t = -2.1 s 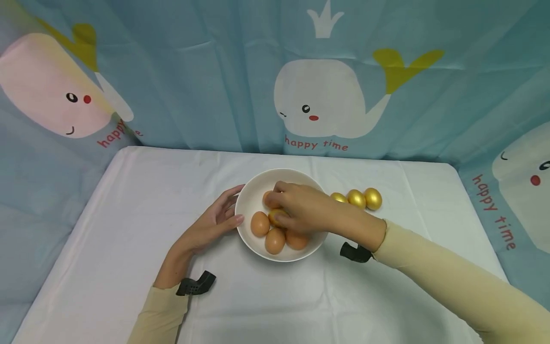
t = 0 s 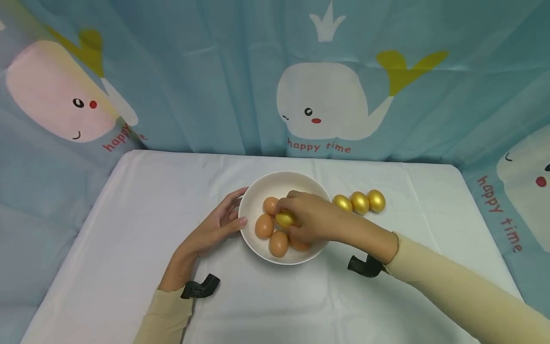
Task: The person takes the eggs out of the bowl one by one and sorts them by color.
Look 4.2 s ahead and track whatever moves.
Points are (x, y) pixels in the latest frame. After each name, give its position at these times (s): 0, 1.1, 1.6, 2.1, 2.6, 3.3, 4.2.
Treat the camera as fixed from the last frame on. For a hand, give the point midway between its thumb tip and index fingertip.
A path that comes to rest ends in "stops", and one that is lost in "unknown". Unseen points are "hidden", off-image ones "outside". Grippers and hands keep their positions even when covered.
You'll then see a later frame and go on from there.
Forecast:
golden egg: (286, 218) (311, 217) (326, 207) (335, 203) (351, 196) (376, 190) (391, 192)
right hand: (278, 224) (304, 218) (324, 209) (330, 204) (347, 197) (371, 190) (387, 190)

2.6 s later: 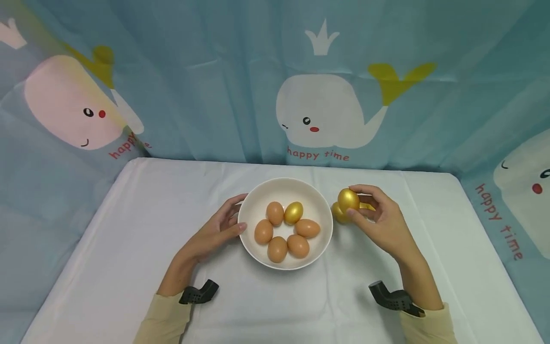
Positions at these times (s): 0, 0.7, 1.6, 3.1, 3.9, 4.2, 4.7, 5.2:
golden egg: (348, 201) (373, 195) (388, 198) (392, 206) stops
right hand: (344, 202) (368, 196) (384, 195) (389, 203) (388, 204) (389, 203) (388, 203) (392, 199)

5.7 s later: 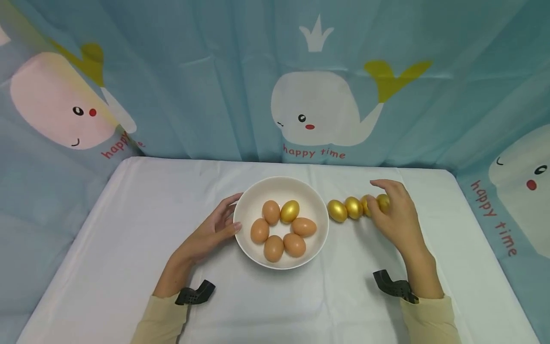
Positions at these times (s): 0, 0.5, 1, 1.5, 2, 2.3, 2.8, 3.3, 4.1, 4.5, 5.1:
golden egg: (290, 211) (290, 211) (290, 211) (290, 211) (290, 211) (288, 212) (285, 213) (284, 211) (290, 210) (297, 209) (328, 190)
right hand: (367, 192) (340, 185) (309, 186) (281, 198) (275, 206) (278, 215) (279, 219) (279, 216) (282, 218) (287, 218) (323, 195)

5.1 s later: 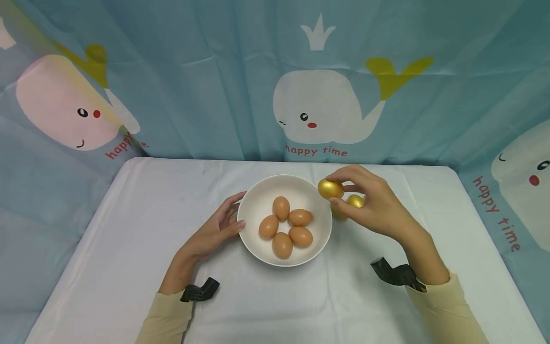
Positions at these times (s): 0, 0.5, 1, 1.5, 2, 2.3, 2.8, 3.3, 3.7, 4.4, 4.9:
golden egg: (331, 188) (360, 184) (386, 182) (402, 184) (411, 190) (412, 195) (408, 202) stops
right hand: (326, 193) (360, 188) (384, 183) (401, 180) (412, 186) (410, 192) (406, 198) (406, 199) (407, 197) (409, 194) (394, 190)

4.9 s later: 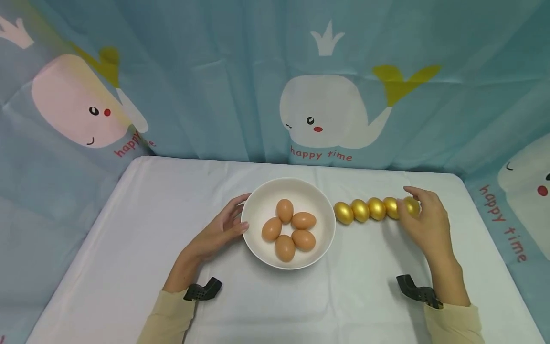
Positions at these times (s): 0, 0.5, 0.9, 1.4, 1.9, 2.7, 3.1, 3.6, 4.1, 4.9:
brown egg: (272, 229) (272, 229) (272, 229) (272, 229) (272, 229) (269, 231) (267, 229) (266, 226) (265, 227) (270, 218)
right hand: (399, 196) (359, 191) (336, 192) (294, 204) (269, 218) (262, 232) (262, 233) (259, 230) (260, 232) (263, 224)

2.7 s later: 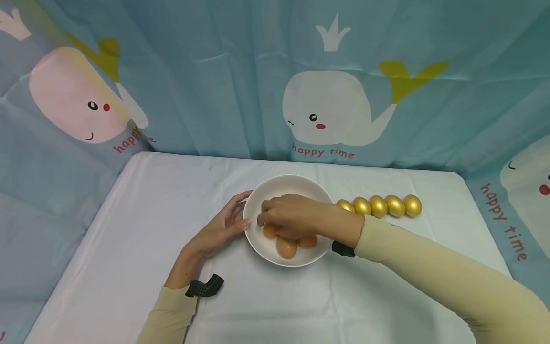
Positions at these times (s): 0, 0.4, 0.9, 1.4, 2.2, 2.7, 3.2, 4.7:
brown egg: (272, 228) (269, 226) (268, 224) (267, 225) (273, 216) (300, 211) (336, 213) (354, 236)
right hand: (264, 230) (264, 231) (261, 228) (262, 230) (265, 222) (292, 214) (330, 215) (344, 234)

